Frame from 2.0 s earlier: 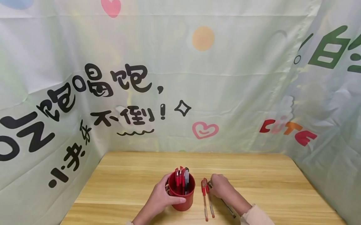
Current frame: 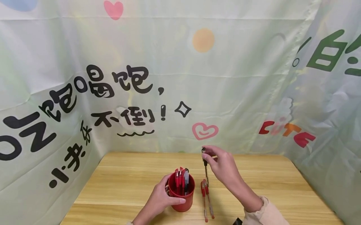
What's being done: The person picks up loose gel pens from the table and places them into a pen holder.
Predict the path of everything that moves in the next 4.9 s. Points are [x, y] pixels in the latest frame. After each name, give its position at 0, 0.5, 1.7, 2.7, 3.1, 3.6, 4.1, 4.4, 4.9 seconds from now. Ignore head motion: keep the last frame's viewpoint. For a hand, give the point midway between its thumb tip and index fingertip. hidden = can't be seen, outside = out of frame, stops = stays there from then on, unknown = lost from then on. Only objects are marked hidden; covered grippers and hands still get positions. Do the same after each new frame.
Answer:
black gel pen: [206, 167] [188, 171] [181, 184] stops
red gel pen: [209, 199] [209, 199] [209, 199] [209, 199] [209, 199] [215, 199] [217, 196] [216, 190] [213, 179]
right hand: [205, 152] [190, 156] [183, 176] [207, 175] [209, 182] [211, 187] [213, 183] [213, 178] [211, 165]

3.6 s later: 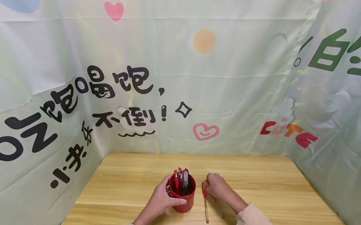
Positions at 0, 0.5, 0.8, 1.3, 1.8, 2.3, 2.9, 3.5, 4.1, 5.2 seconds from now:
red gel pen: [215, 200] [218, 197] [217, 191] [214, 180] [206, 170] [195, 170] [187, 181] [185, 185] stops
right hand: [212, 187] [213, 184] [214, 178] [212, 165] [207, 157] [200, 156] [190, 171] [185, 180] [187, 178] [207, 189]

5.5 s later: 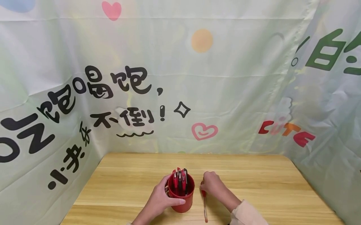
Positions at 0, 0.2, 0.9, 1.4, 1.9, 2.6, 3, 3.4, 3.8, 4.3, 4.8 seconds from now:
red gel pen: [204, 202] [210, 202] [213, 195] [207, 183] [202, 171] [186, 173] [182, 179] [182, 184] stops
right hand: [207, 190] [208, 190] [207, 180] [204, 169] [204, 157] [188, 161] [183, 168] [184, 176] [183, 180] stops

